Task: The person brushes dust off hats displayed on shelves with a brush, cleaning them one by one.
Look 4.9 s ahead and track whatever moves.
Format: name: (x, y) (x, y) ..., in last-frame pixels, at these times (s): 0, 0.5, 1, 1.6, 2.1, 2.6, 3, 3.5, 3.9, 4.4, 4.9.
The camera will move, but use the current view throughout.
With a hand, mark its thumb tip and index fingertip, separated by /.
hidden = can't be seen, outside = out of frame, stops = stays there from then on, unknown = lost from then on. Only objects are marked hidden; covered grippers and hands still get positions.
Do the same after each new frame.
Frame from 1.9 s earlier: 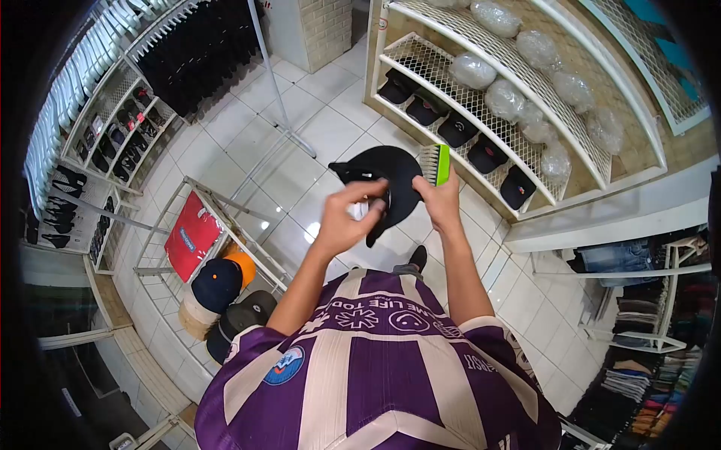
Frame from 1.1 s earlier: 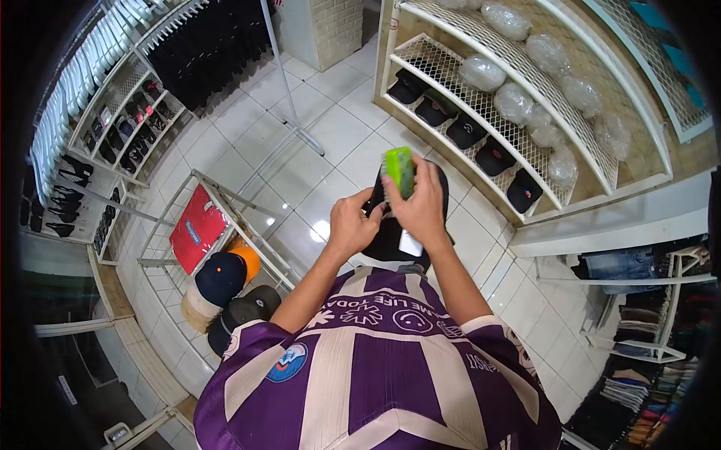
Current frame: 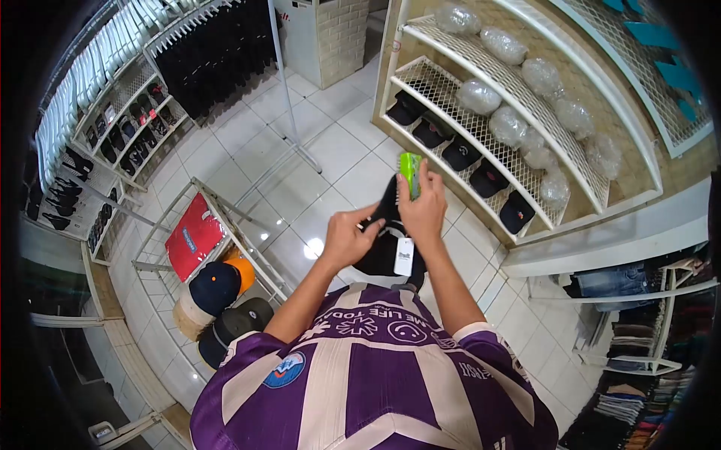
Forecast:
black cap with colorful logo: (389, 236) (377, 235) (387, 236) (371, 222) (359, 222) (366, 231) (365, 216) (366, 206) (384, 201) (389, 230) (382, 234)
green cleaning brush: (410, 175) (382, 195) (385, 199) (395, 189) (373, 192) (366, 193) (399, 180) (460, 172) (434, 180) (418, 176) (405, 184)
left hand: (378, 223)/(380, 203) (366, 210)/(362, 192) (376, 217)/(378, 212) (363, 214)/(357, 214) (352, 211)/(347, 208) (353, 212)/(349, 210) (350, 212)/(344, 214) (335, 204)/(336, 200) (347, 206)/(358, 197) (367, 204)/(355, 214) (366, 211)/(356, 221)
right hand: (402, 178)/(426, 158) (375, 202)/(397, 170) (383, 212)/(384, 178) (388, 201)/(395, 174) (368, 206)/(373, 177) (361, 208)/(365, 179) (385, 190)/(397, 163) (451, 171)/(466, 154) (416, 188)/(439, 150) (403, 197)/(401, 168) (395, 189)/(419, 166)

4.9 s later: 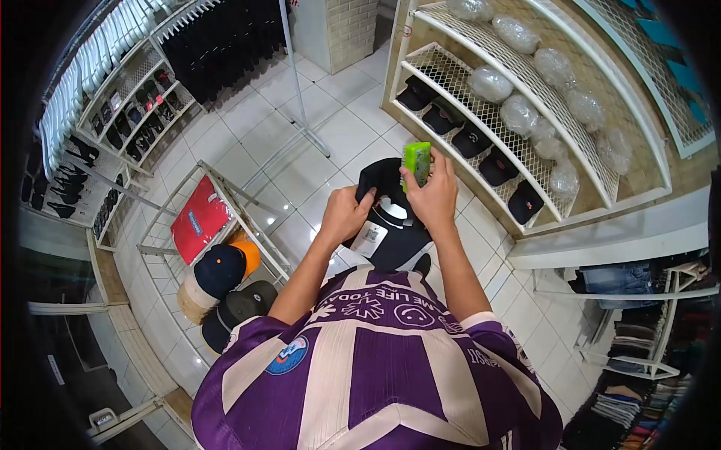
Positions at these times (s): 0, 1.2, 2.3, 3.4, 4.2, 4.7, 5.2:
black cap with colorful logo: (391, 216) (395, 208) (367, 173) (369, 213) (365, 190) (372, 233) (375, 208)
green cleaning brush: (416, 165) (426, 165) (399, 173) (362, 176) (412, 159) (385, 186) (382, 169)
left hand: (375, 192)/(365, 202) (374, 187)/(368, 191) (346, 179)/(337, 177) (352, 218)/(358, 190) (341, 215)/(340, 180) (367, 198)/(370, 188) (352, 178)/(352, 168)
right hand: (405, 170)/(430, 148) (413, 165)/(445, 159) (390, 173)/(414, 156) (353, 184)/(371, 154) (405, 160)/(412, 143) (380, 200)/(376, 174) (379, 177)/(391, 149)

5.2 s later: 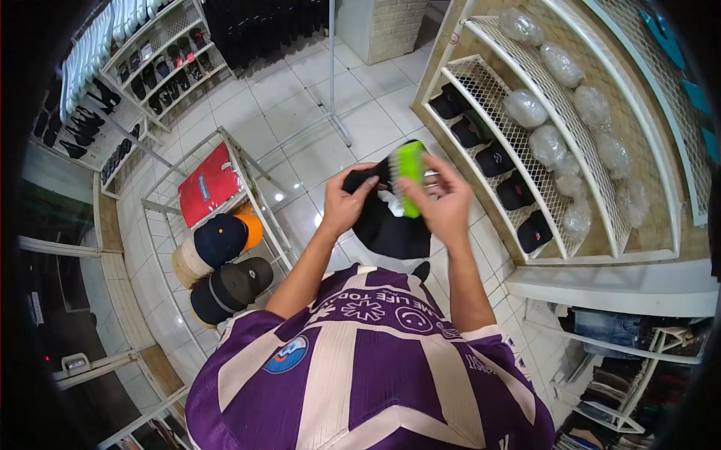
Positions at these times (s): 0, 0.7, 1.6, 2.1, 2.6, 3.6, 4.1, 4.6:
black cap with colorful logo: (391, 214) (394, 201) (392, 203) (394, 173) (397, 197) (391, 206) (403, 186) (395, 213)
green cleaning brush: (408, 177) (405, 156) (389, 167) (433, 159) (427, 157) (415, 172) (469, 172) (444, 157)
left hand: (374, 179)/(376, 168) (373, 179)/(373, 167) (367, 184)/(372, 163) (363, 176)/(358, 158) (388, 185)/(387, 194) (375, 185)/(371, 197) (365, 179)/(369, 178) (381, 185)/(368, 193)
right hand: (403, 185)/(420, 158) (393, 157)/(422, 139) (387, 165)/(405, 144) (418, 158)/(438, 140) (415, 167)/(441, 136) (407, 183)/(428, 153) (448, 174)/(479, 154) (427, 169)/(441, 142)

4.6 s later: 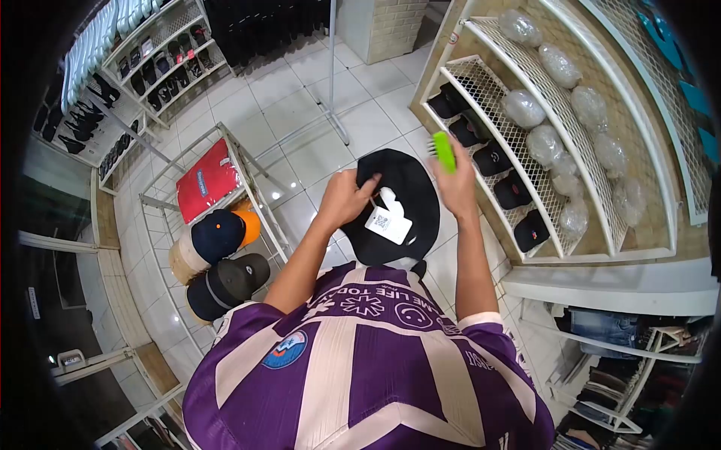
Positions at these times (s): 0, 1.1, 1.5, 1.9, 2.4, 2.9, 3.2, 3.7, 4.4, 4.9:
black cap with colorful logo: (394, 207) (421, 181) (514, 163) (562, 150) (540, 133) (475, 178) (483, 173) (498, 155) (500, 148) (497, 145)
green cleaning brush: (443, 152) (500, 187) (615, 163) (642, 100) (646, 111) (646, 111) hidden hidden hidden hidden
left hand: (381, 179)/(367, 187) (395, 158)/(387, 166) (496, 135)/(489, 143) (552, 121)/(539, 125) (525, 114)/(520, 120) (460, 171)/(454, 177) (447, 185)/(443, 195) (482, 161)/(476, 168) (480, 166)/(477, 171) (460, 139)/(454, 145)
right hand: (426, 163)/(440, 138) (488, 186)/(513, 181) (611, 165)/(626, 155) (637, 98)/(645, 96) (542, 175)/(554, 169) (472, 205)/(474, 203) (482, 211)/(489, 192) (500, 173)/(500, 158) (498, 159)/(499, 148) (471, 140)/(480, 128)

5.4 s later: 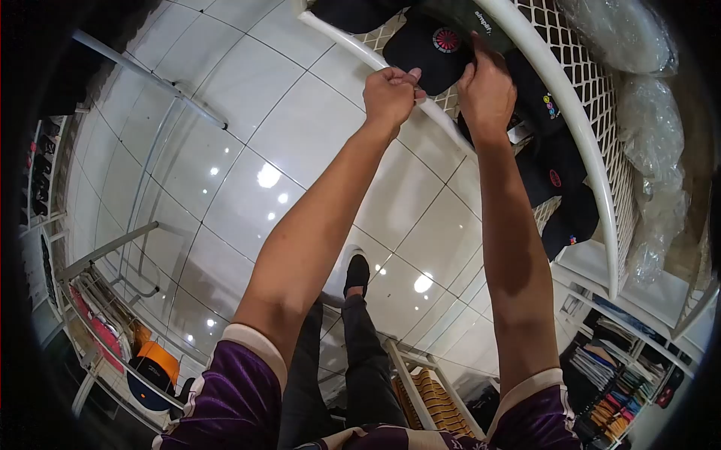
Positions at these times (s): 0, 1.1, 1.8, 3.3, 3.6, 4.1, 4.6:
left hand: (417, 72)/(414, 83) (227, 441)/(231, 434) (187, 425)/(191, 422) unknown
right hand: (471, 62)/(475, 33) outside/(210, 445) (205, 430)/(196, 418) unknown

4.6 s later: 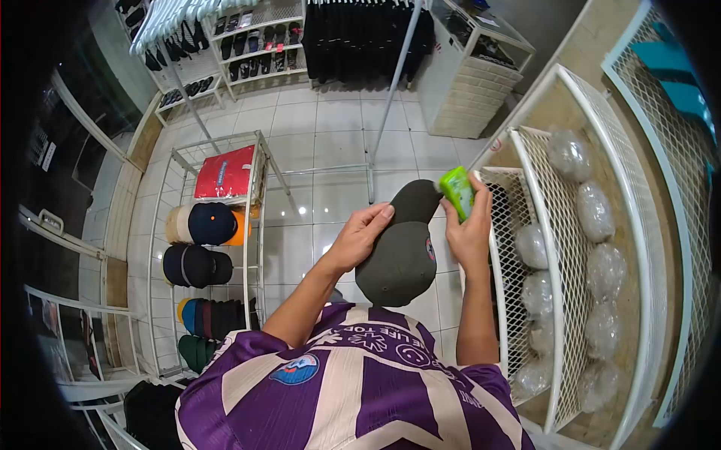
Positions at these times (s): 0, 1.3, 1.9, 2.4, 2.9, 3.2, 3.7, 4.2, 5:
green cleaning brush: (456, 192) (326, 131) (343, 131) (327, 134) (349, 138) (346, 135) (346, 142) (349, 126) (340, 136)
olive cap with star patch: (400, 245) (292, 155) (301, 151) (297, 149) (292, 147) (292, 150) (291, 144) (310, 154) (303, 166)
left hand: (389, 206)/(403, 218) (292, 141)/(305, 134) (305, 138)/(315, 141) (299, 139)/(308, 140) (290, 139)/(300, 141) (286, 144)/(296, 143) (279, 138)/(292, 134) (309, 147)/(320, 147) (311, 154)/(318, 157)
right hand: (450, 202)/(469, 178) (315, 141)/(334, 117) (332, 140)/(352, 120) (319, 146)/(336, 120) (335, 147)/(355, 124) (335, 142)/(353, 123) (334, 152)/(353, 128) (337, 136)/(361, 112) (330, 146)/(346, 122)

